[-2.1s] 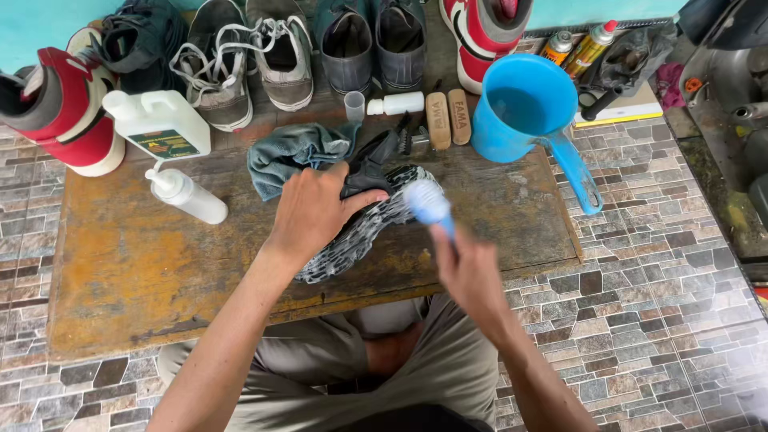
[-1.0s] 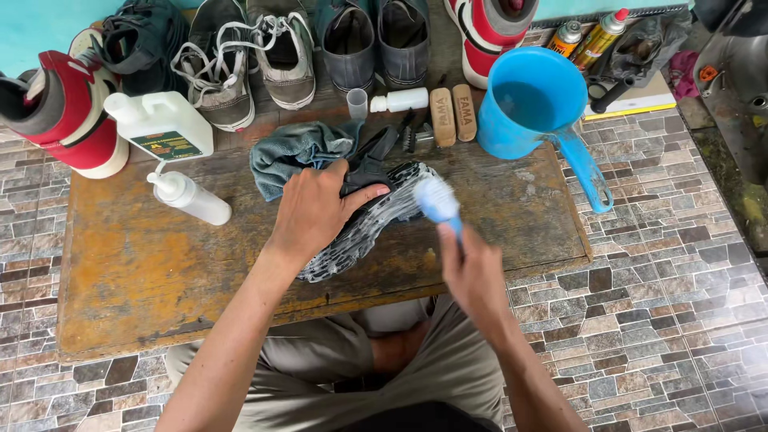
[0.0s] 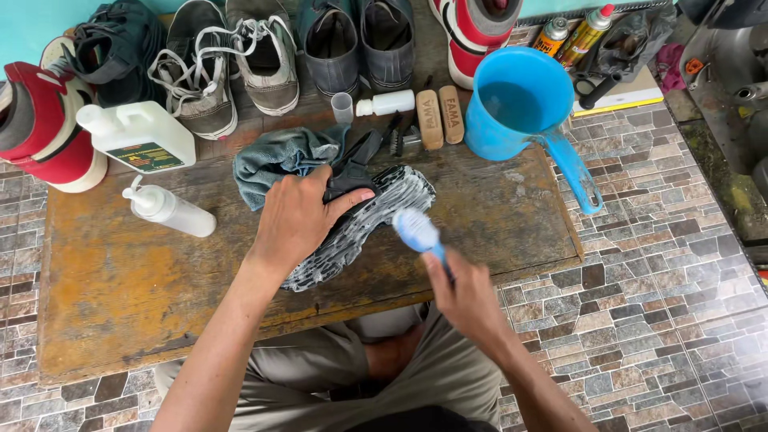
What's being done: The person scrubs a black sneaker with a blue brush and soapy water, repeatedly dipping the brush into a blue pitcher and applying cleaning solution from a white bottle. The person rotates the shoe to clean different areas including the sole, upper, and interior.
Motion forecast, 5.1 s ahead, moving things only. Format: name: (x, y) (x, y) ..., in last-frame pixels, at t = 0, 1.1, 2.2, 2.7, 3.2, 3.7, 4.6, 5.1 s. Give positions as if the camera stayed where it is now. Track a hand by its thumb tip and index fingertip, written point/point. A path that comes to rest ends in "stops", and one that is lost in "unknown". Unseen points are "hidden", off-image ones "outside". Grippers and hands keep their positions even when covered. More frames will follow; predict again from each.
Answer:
black sandal-style shoe: (350, 217) (373, 223) (384, 220) (342, 219) (333, 212) stops
blue scrub brush with white bristles: (437, 251) (567, 88) (551, 89) (583, 89) (425, 231) (403, 225) (392, 246) (397, 249)
left hand: (366, 195)/(326, 198) (383, 230)/(332, 234) (390, 240)/(340, 239) (345, 202)/(301, 213) (340, 185)/(296, 212) (340, 180)/(303, 197) stops
right hand: (425, 260)/(428, 283) (552, 92)/(553, 82) (536, 85)/(544, 86) (570, 93)/(586, 103) (417, 242)/(430, 248) (397, 237)/(406, 258) (383, 260)/(397, 282) (393, 260)/(405, 279)

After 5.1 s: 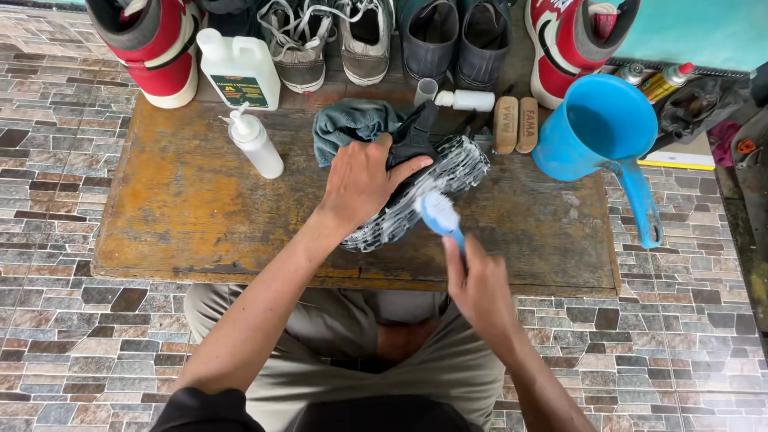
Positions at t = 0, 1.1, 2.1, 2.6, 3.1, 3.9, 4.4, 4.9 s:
blue scrub brush with white bristles: (456, 235) (434, 237) (412, 246) (427, 265) (439, 232) (494, 216) (510, 222) (514, 212)
left hand: (427, 161)/(382, 166) (418, 150)/(377, 159) (407, 149)/(376, 158) (412, 154)/(379, 167) (418, 160)/(383, 170) (436, 180)/(400, 181) (433, 172)/(394, 172) (431, 167)/(394, 170)
right hand: (450, 244)/(455, 266) (426, 246)/(439, 270) (398, 263)/(420, 280) (411, 280)/(425, 295) (431, 241)/(438, 257) (489, 223)/(489, 252) (506, 225)/(501, 255) (507, 214)/(501, 240)

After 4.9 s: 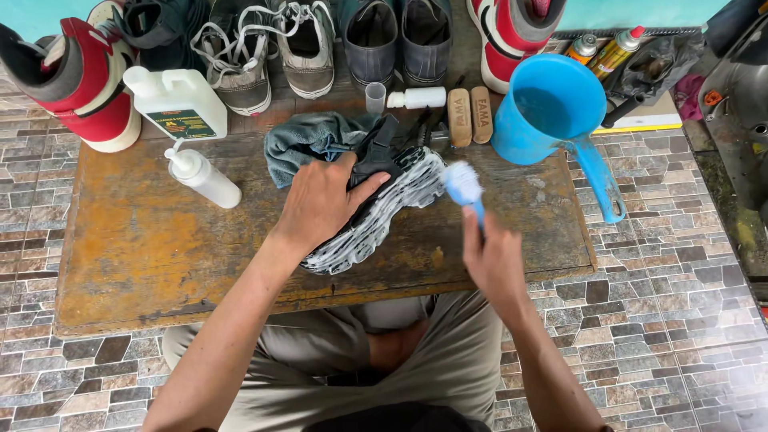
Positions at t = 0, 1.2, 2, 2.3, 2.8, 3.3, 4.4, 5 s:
black sandal-style shoe: (370, 202) (374, 213) (383, 216) (386, 214) (366, 198) (372, 205) (376, 214) (372, 203)
blue scrub brush with white bristles: (476, 209) (463, 223) (468, 243) (459, 252) (440, 257) (406, 240) (385, 288) (387, 260)
left hand: (382, 177)/(347, 185) (379, 191)/(362, 181) (381, 241)/(368, 234) (387, 279)/(381, 233) (335, 217)/(359, 202) (317, 226)/(357, 212) (357, 211)/(357, 212) (356, 203)/(355, 207)
right hand: (469, 213)/(468, 239) (456, 224)/(462, 259) (459, 244)/(472, 281) (452, 255)/(467, 289) (432, 256)/(446, 284) (399, 250)/(416, 271) (379, 291)/(392, 314) (381, 263)/(392, 300)

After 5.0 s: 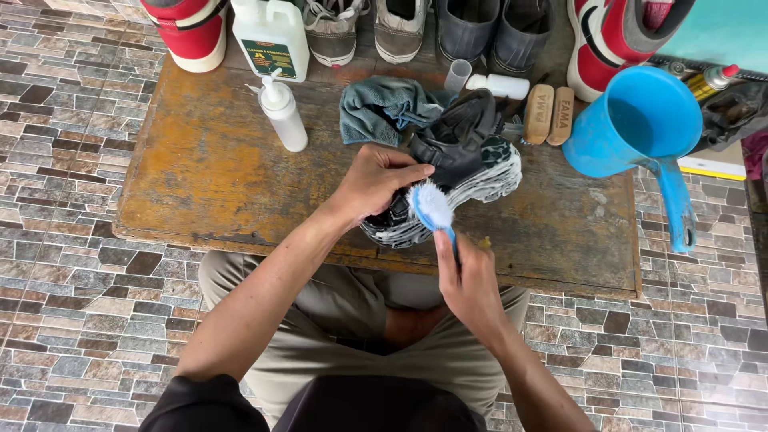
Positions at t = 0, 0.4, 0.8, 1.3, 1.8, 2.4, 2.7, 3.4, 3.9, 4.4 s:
black sandal-style shoe: (442, 174) (442, 168) (447, 169) (454, 183) (459, 184) (447, 197) (445, 197) (421, 202) (409, 184) (405, 177)
blue scrub brush with white bristles: (448, 232) (449, 249) (449, 261) (495, 268) (503, 266) (520, 271) (529, 272) (538, 258) (533, 244) (527, 204)
left hand: (426, 171)/(423, 175) (423, 164)/(422, 168) (429, 169)/(430, 172) (433, 194)/(438, 203) (423, 251)/(416, 230) (471, 239)/(457, 198) (464, 209)/(443, 205) (439, 177)/(407, 185) (431, 160)/(408, 153) (453, 200)/(435, 189)
right hand: (442, 233)/(442, 272) (441, 250)/(451, 286) (441, 263)/(449, 287) (488, 271)/(485, 302) (498, 268)/(490, 302) (512, 276)/(514, 307) (521, 277)/(521, 308) (532, 260)/(514, 294) (532, 243)/(516, 271) (518, 204)/(532, 237)

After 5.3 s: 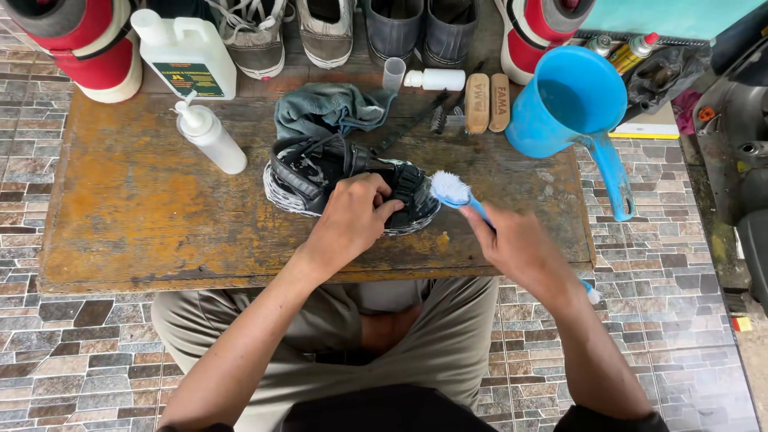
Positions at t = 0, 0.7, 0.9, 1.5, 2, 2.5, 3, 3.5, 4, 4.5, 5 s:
blue scrub brush with white bristles: (475, 206) (473, 213) (473, 221) (453, 245) (452, 247) (445, 244) (445, 226) (441, 225) (443, 239) stops
right hand: (466, 208)/(487, 240) (455, 232)/(469, 260) (462, 226)/(482, 254) (443, 250)/(456, 277) (446, 251)/(446, 276) (433, 253)/(435, 282) (441, 232)/(452, 263) (433, 232)/(458, 262) (434, 250)/(450, 279) (433, 239)/(457, 270) (433, 245)/(458, 274)

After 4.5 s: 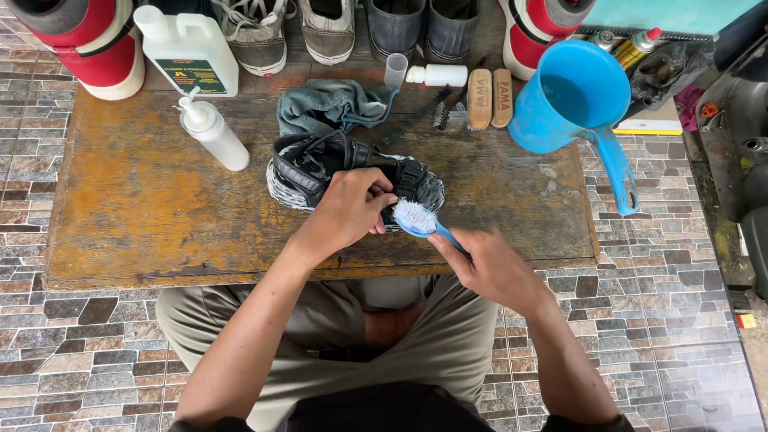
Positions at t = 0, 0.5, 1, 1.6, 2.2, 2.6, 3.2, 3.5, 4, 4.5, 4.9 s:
blue scrub brush with white bristles: (442, 233) (442, 236) (476, 240) (449, 228) (455, 234) (524, 202) (616, 91) (596, 93) (597, 91) (623, 93) (532, 181)
left hand: (391, 202)/(397, 197) (388, 204)/(397, 200) (397, 222)/(405, 186) (394, 190)/(403, 200) (391, 188)/(401, 199) (395, 191)/(403, 200) (397, 197)/(404, 197) (398, 196)/(404, 198) (401, 195)/(407, 197) (401, 193)/(408, 198) (403, 188)/(410, 183)
right hand: (436, 235)/(461, 266) (437, 241)/(462, 270) (471, 242)/(491, 275) (437, 239)/(459, 270) (448, 234)/(474, 268) (512, 219)/(525, 224) (598, 88)/(605, 79) (579, 91)/(589, 88) (581, 91)/(594, 96) (610, 95)/(624, 105) (512, 193)/(529, 206)

